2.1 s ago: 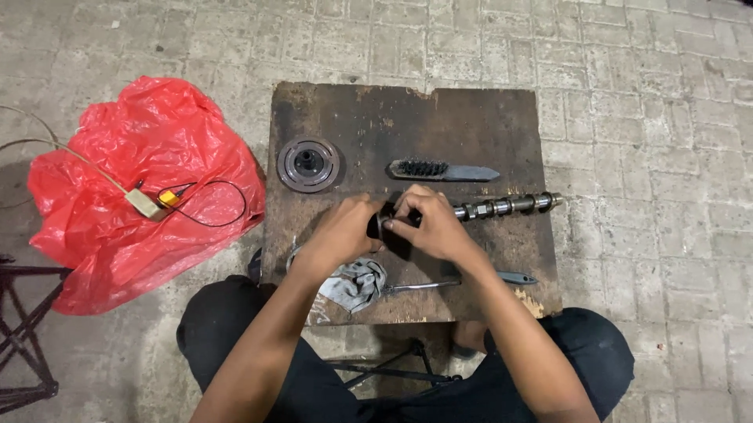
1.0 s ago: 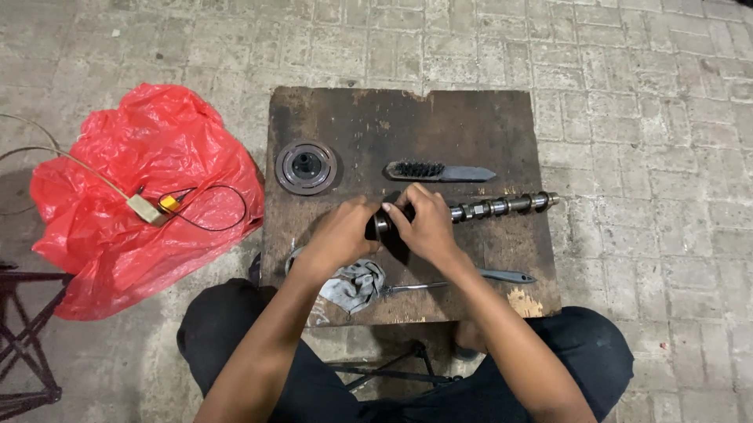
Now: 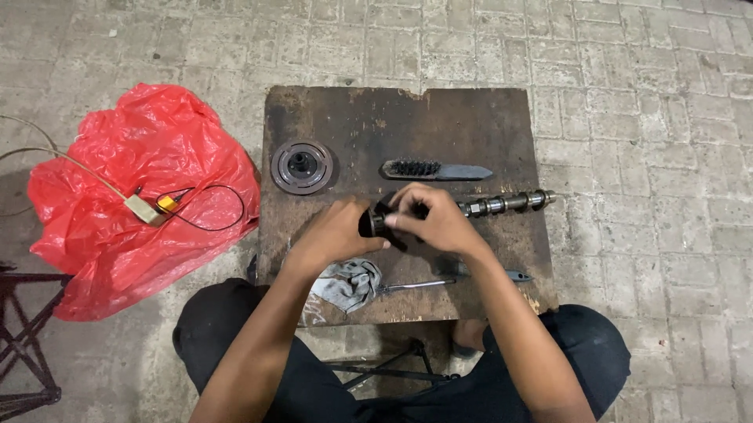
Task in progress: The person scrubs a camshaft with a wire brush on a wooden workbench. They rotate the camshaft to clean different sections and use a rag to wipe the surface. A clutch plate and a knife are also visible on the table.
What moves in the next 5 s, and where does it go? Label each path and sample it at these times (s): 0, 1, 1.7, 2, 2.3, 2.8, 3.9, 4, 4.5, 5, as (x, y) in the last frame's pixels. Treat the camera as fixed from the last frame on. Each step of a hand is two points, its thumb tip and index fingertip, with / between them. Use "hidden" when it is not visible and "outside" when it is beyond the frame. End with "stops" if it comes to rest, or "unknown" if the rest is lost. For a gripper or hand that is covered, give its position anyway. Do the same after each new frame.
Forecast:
steel camshaft: (464, 209) (458, 215) (458, 218) (474, 212) (482, 210) (471, 214) (461, 212) (459, 213) stops
small dark sandpaper piece: (385, 210) (386, 206) (385, 202) (404, 197) (397, 212) (395, 212) (399, 211) (396, 210) (393, 215) (389, 219)
right hand: (391, 225)/(403, 221) (391, 216)/(399, 216) (390, 211)/(396, 211) (407, 189)/(409, 192) (408, 213)/(412, 210) (399, 216)/(405, 212) (399, 214)/(404, 213) (399, 216)/(402, 217) (398, 225)/(398, 213) (393, 228)/(397, 220)

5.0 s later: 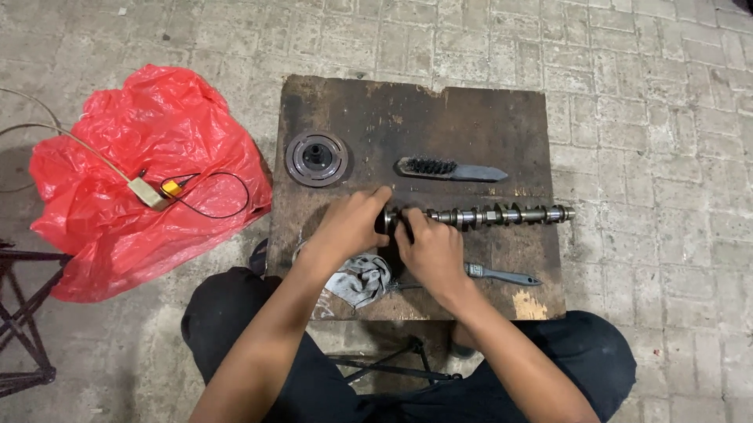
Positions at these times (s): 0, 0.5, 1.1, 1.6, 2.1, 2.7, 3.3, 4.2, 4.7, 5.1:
left hand: (381, 240)/(384, 198) (383, 238)/(383, 200) (385, 236)/(380, 196) (383, 237)/(378, 199) (382, 237)/(379, 199) (384, 238)/(378, 204) (389, 233)/(380, 199) (385, 238)/(383, 200) (380, 241)/(383, 181) (380, 243)/(390, 174)
right hand: (405, 227)/(409, 219) (405, 222)/(404, 216) (402, 222)/(399, 216) (403, 220)/(401, 213) (400, 216)/(400, 211) (404, 230)/(404, 228) (398, 236)/(399, 239) (411, 220)/(407, 212) (397, 211)/(397, 208) (394, 217)/(395, 215)

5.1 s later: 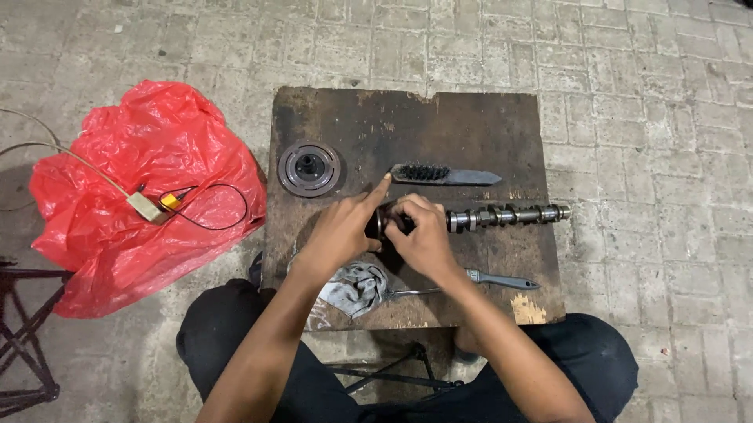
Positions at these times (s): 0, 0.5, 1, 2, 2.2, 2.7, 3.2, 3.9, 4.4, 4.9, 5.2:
small dark sandpaper piece: (389, 214) (389, 218) (389, 215) (389, 215) (392, 230) (390, 216) (399, 226) (390, 217) stops
left hand: (376, 249)/(385, 180) (375, 245)/(389, 181) (374, 244)/(385, 183) (374, 240)/(382, 203) (375, 242)/(381, 207) (378, 244)/(382, 209) (376, 240)/(380, 206) (376, 239)/(378, 207) (380, 235)/(382, 200) stops
right hand: (390, 222)/(391, 220) (390, 227)/(395, 227) (390, 219)/(392, 221) (394, 217)/(397, 222) (391, 232)/(397, 232) (396, 220)/(400, 222) (398, 233)/(407, 231) (393, 219)/(396, 222) (390, 216)/(392, 218) stops

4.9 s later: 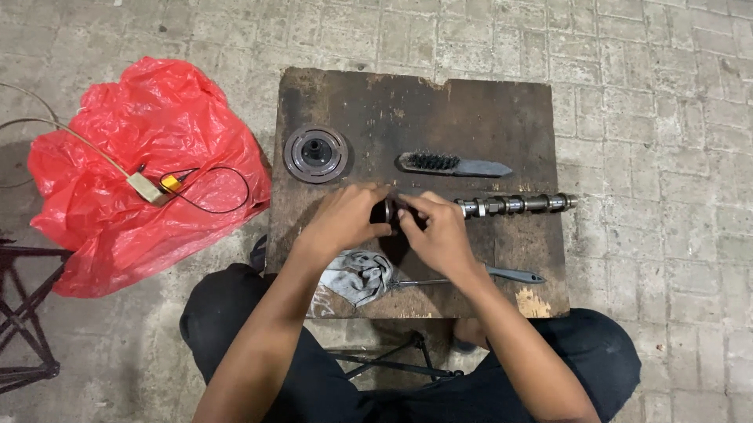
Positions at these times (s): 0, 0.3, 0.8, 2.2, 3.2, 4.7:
small dark sandpaper piece: (398, 204) (394, 205) (394, 211) (395, 212) (401, 222) (396, 209)
right hand: (402, 213)/(397, 201) (401, 212)/(400, 206) (399, 217)/(394, 214) (399, 218)/(400, 210) (404, 229)/(403, 223) (400, 216)/(398, 211)

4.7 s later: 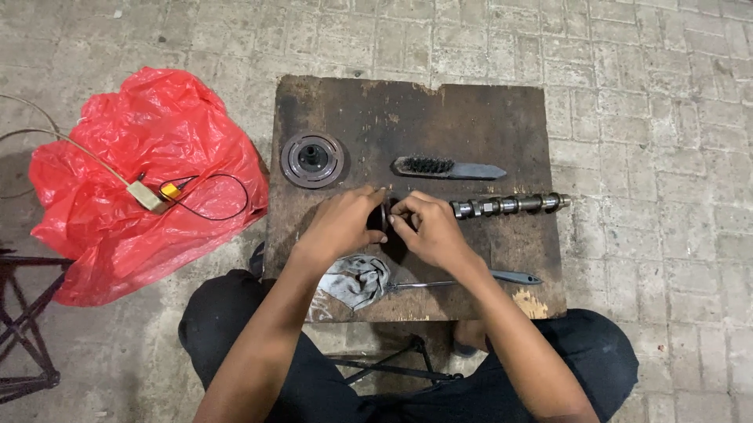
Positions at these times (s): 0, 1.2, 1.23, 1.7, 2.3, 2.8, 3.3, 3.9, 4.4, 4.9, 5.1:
small dark sandpaper piece: (392, 211) (392, 208) (391, 207) (390, 202) (387, 209) (385, 209) (385, 209) (384, 210) (383, 208) (385, 212) (384, 229)
right hand: (396, 219)/(394, 214) (396, 210)/(392, 206) (396, 212)/(392, 206) (396, 204)/(394, 201) (393, 214)/(392, 211) (395, 220)/(385, 217) (396, 214)/(381, 213) (394, 208)/(383, 210) (398, 207)/(382, 212) (398, 213)/(384, 218) (392, 221)/(384, 229)

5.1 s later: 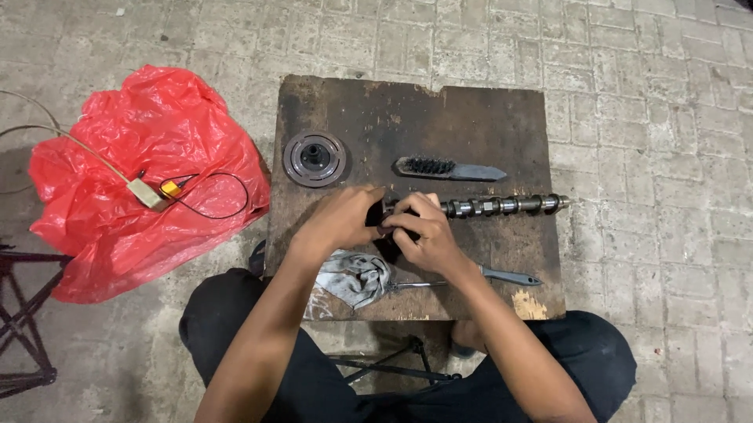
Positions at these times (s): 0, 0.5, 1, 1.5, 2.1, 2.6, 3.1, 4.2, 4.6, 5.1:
steel camshaft: (465, 208) (464, 210) (471, 208) (475, 221) (468, 224) stops
small dark sandpaper piece: (386, 228) (387, 234) (409, 188) (393, 209) (383, 209) (387, 205) (385, 219) (387, 204) (383, 216) (385, 218)
left hand: (379, 230)/(382, 196) (383, 231)/(383, 192) (391, 234)/(381, 201) (385, 244)/(376, 214) (381, 244)/(370, 223) stops
right hand: (393, 220)/(386, 228) (394, 224)/(388, 232) (423, 185)/(410, 183) (400, 211)/(396, 199) (388, 212)/(387, 206) (389, 208)/(391, 202) (385, 230)/(388, 220) (389, 211)/(395, 208) (385, 221)/(391, 215) (386, 221)/(394, 217)

